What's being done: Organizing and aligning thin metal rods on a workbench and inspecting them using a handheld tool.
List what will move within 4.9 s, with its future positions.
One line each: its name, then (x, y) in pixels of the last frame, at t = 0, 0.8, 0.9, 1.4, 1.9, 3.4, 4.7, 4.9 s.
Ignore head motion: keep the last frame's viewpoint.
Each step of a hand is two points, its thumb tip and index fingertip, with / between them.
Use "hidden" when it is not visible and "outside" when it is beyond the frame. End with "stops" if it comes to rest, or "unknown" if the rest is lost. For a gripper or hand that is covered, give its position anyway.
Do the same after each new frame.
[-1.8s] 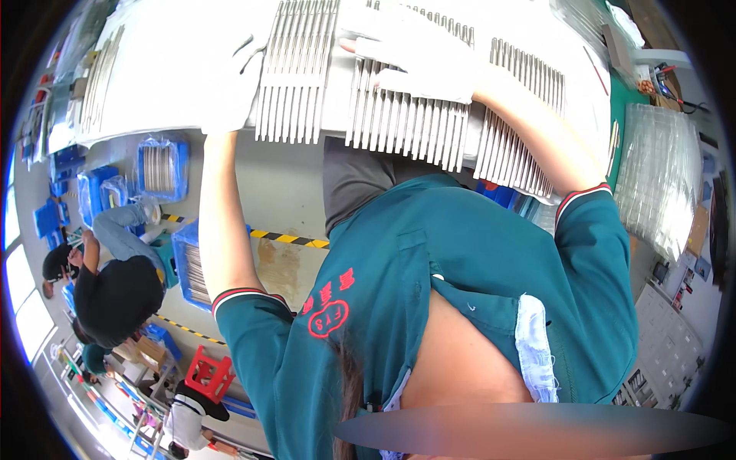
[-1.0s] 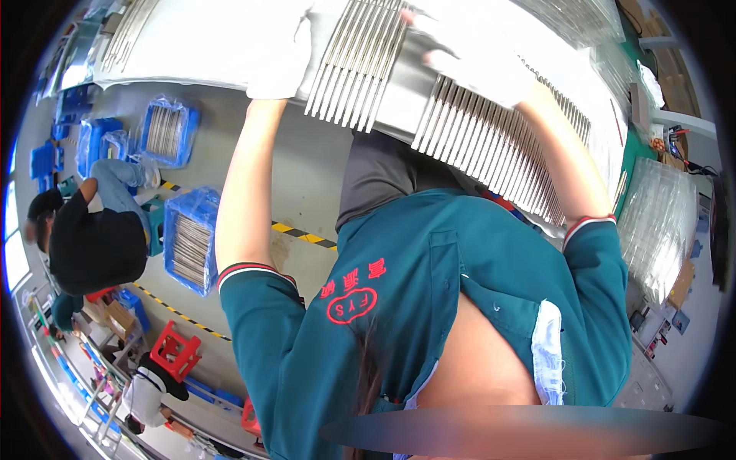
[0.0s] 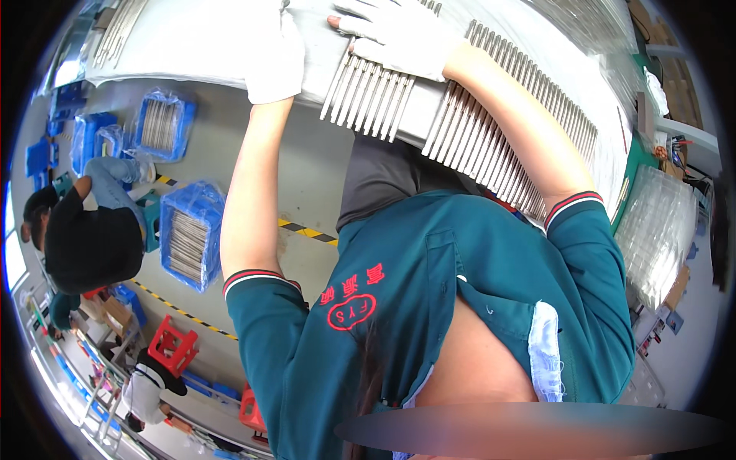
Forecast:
small batch of metal rods: (377, 69) (365, 55) (369, 54) (413, 60) stops
large batch of metal rods: (512, 118) (512, 118) (512, 118) (513, 133) (517, 131) (527, 132) stops
single metal rod: hidden hidden hidden hidden hidden (422, 129) (449, 104) (470, 142)
left hand: (291, 18)/(281, 7) (280, 16)/(274, 2) (281, 14)/outside (276, 3)/outside (246, 115)/(255, 100) (417, 137)/(408, 171) (413, 154)/(418, 148) (433, 176)/(437, 167)
right hand: (358, 48)/(338, 15) (327, 43)/(311, 13) (331, 43)/(312, 10) (482, 72)/(476, 31) (535, 125)/(538, 83) (432, 131)/(427, 121) (679, 335)/(673, 340) (687, 326)/(690, 293)

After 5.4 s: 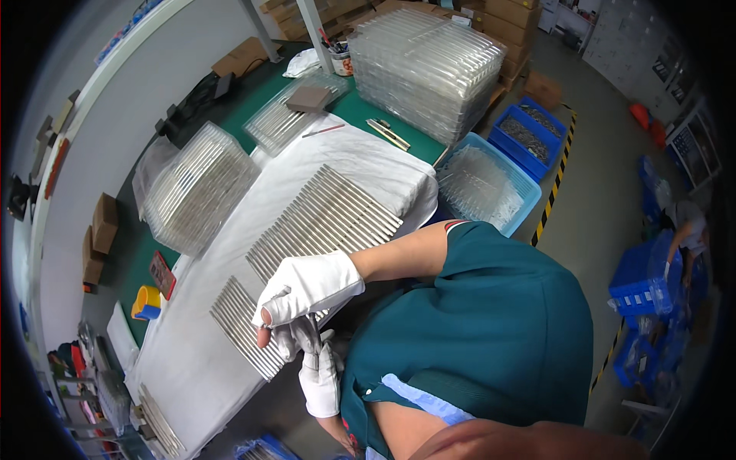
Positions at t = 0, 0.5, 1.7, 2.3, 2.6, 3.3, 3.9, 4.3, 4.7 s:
single metal rod: (311, 325) (306, 328) (294, 319) (289, 327) (297, 321) (297, 309) (298, 306) (305, 304) (304, 301)
gray-brown sanding sponge: (307, 99) (307, 99) (307, 99) (307, 99) (303, 88) (290, 230) (300, 284) (299, 286) (283, 275)
left hand: (323, 345)/(327, 335) (309, 347)/(299, 335) (307, 346)/(316, 342) (308, 343)/(324, 337) (311, 337)/(333, 337) (314, 329)/(331, 330) (316, 327)/(325, 321) stops
right hand: (256, 322)/(262, 340) (240, 284)/(249, 322) (254, 325)/(278, 368) (260, 209)/(241, 196) (301, 99)/(298, 71) (314, 235)/(283, 216) (326, 288)/(295, 295) (319, 290)/(294, 301) (312, 280)/(284, 290)

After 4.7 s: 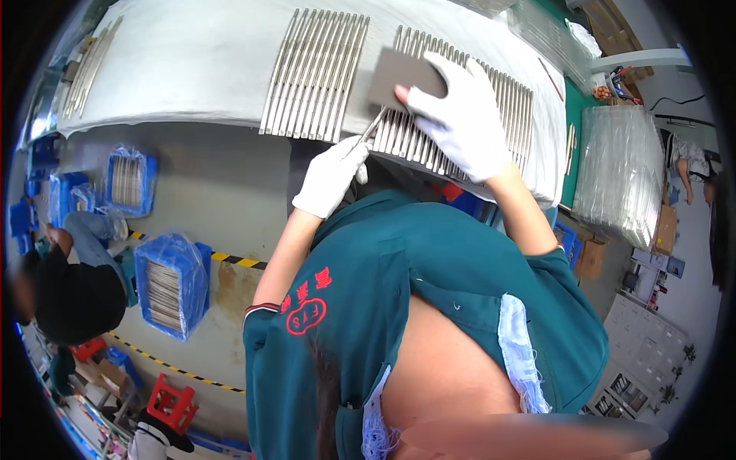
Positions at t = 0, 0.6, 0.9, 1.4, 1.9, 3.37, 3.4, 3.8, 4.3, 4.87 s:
gray-brown sanding sponge: (408, 82) (383, 82) (412, 87) (417, 106) (390, 80) (395, 97) (404, 103) (424, 109) (387, 87) (438, 116)
right hand: (424, 120)/(403, 93) (409, 127)/(386, 99) (431, 125)/(407, 96) (434, 137)/(415, 112) (411, 121)/(392, 94) (412, 131)/(391, 104) (419, 135)/(398, 108) (441, 141)/(424, 114) (409, 128)/(389, 100) (453, 150)/(437, 126)

